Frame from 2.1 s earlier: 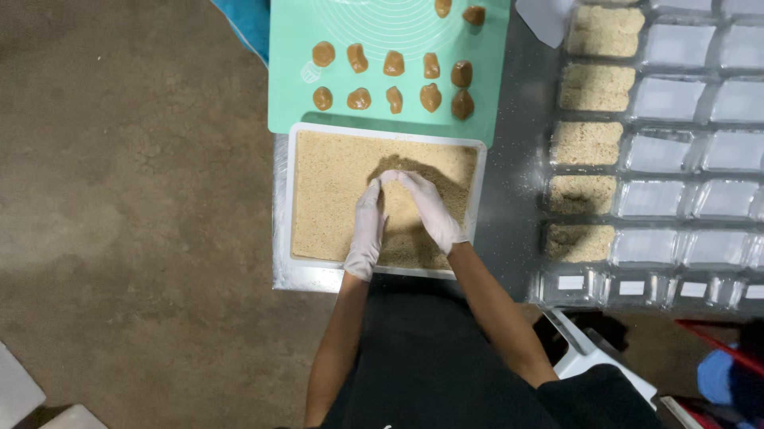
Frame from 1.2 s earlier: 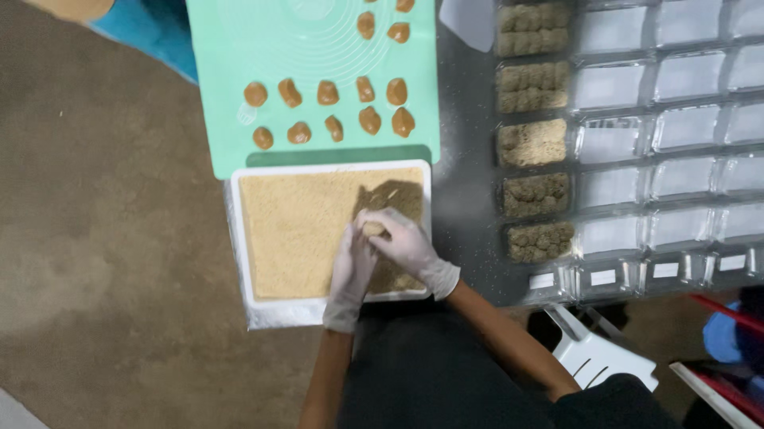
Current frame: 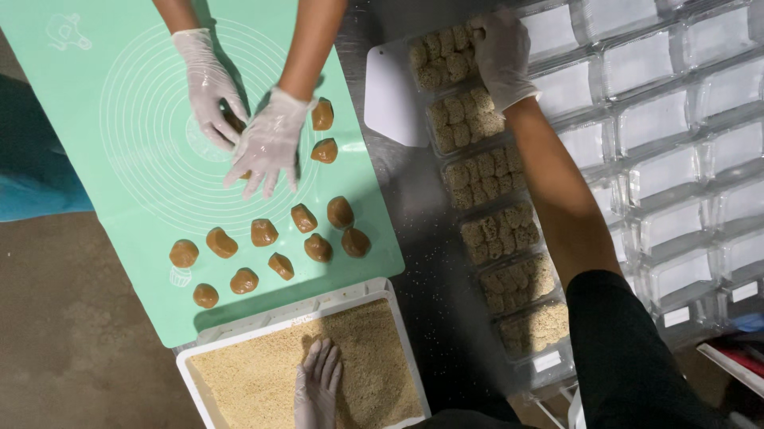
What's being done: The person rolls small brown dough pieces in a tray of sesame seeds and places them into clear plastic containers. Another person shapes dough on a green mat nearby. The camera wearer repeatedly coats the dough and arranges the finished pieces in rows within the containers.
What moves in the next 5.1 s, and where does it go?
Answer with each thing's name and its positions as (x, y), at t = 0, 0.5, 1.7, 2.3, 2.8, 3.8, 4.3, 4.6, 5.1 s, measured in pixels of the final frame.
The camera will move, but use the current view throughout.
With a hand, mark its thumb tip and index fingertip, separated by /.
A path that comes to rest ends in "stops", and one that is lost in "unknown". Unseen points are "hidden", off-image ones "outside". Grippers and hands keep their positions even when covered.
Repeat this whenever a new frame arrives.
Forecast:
sesame-coated dough ball: (479, 33) (488, 62) hidden hidden hidden hidden hidden hidden hidden
left hand: (296, 366)/(317, 344) (293, 373)/(265, 366) (267, 400)/(262, 398) (301, 375)/(296, 352) outside outside outside outside outside
right hand: (479, 31)/(477, 25) (452, 219)/(449, 219) (361, 357)/(368, 359) (348, 360)/(337, 343) outside/(361, 408) outside/(324, 409) outside outside outside

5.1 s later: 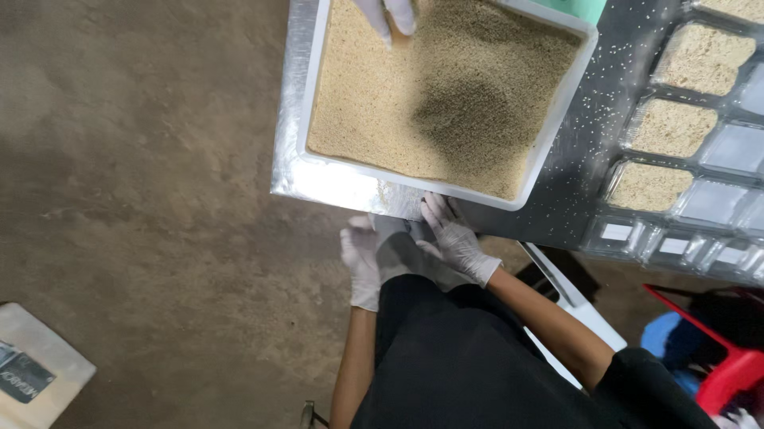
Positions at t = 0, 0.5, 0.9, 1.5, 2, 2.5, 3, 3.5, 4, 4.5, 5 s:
brown dough piece: (400, 33) (400, 33) (400, 33) (400, 33) (400, 33) (400, 33) (503, 22) (505, 40) (490, 58) (476, 108) (476, 108)
brown dough piece: outside outside outside outside outside outside outside outside outside outside (345, 70)
left hand: (345, 228)/(361, 218) (381, 223)/(401, 217) (339, 197)/(360, 196) (382, 156)/(388, 151) (402, 136)/(402, 146) (437, 29)/(428, 26) (464, 40)/(467, 38) (474, 50)/(484, 53) (466, 52)/(474, 45) (474, 89)/(486, 85) (352, 71)/(348, 61)
right hand: (415, 242)/(420, 200) (349, 215)/(354, 173) (459, 228)/(458, 189) (573, 180)/(573, 174) (506, 65)/(543, 31) (477, 66)/(498, 60) (492, 49)/(485, 46) (490, 45)/(479, 43) (486, 64)/(489, 60) (505, 78)/(491, 72) (451, 71)/(452, 60)

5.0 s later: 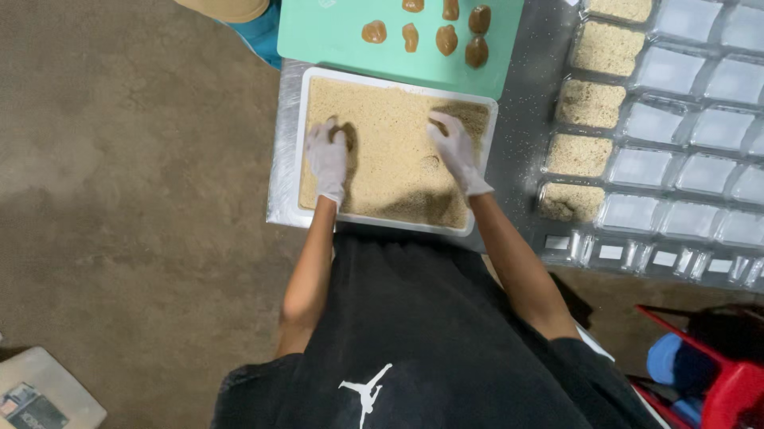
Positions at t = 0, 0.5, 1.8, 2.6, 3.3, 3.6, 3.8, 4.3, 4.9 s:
brown dough piece: (335, 131) (361, 140) (494, 136) (510, 114) (458, 141) stops
brown dough piece: outside outside outside outside outside (399, 134) (406, 133) (428, 130) (428, 130)
left hand: (341, 131)/(338, 123) (354, 138)/(372, 144) (447, 136)/(451, 131) (447, 124)/(450, 122) (365, 121)/(375, 118) (398, 119)/(399, 117) (407, 115)/(405, 115) (399, 105)/(409, 101) (396, 110)/(401, 110)
right hand: (429, 127)/(429, 116) (367, 139)/(366, 131) (465, 144)/(456, 138) (472, 139)/(467, 126) (461, 135)/(457, 140) (443, 129)/(438, 124) (435, 126)/(433, 114) (444, 120)/(444, 117) (465, 135)/(458, 135)

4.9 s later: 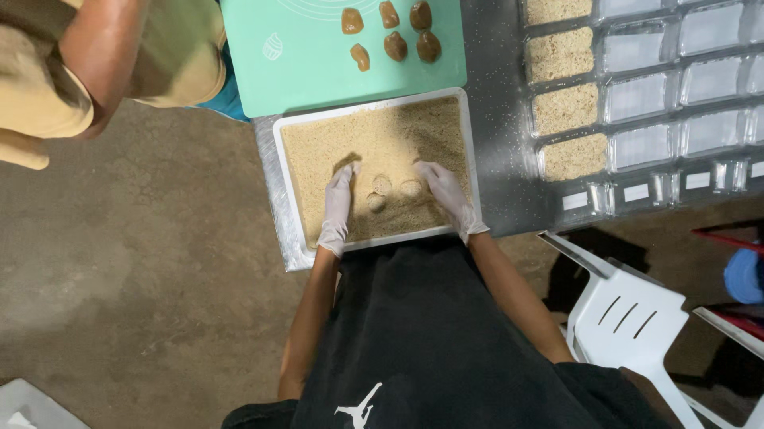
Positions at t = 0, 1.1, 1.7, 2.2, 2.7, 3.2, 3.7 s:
brown dough piece: (409, 188) (413, 176) hidden hidden (490, 134) (490, 134) hidden
brown dough piece: (375, 201) (398, 181) hidden hidden (444, 148) (444, 148) hidden
brown dough piece: (382, 185) (398, 162) hidden hidden (459, 140) (459, 140) hidden
left hand: (348, 166)/(355, 162) (378, 168)/(386, 158) (381, 182)/(386, 169) (362, 170)/(359, 190) (154, 232)/(168, 224) outside outside
right hand: (416, 166)/(412, 165) (400, 180)/(397, 154) (405, 176)/(403, 167) (384, 165)/(393, 177) (250, 172)/(265, 183) outside/(24, 107) outside

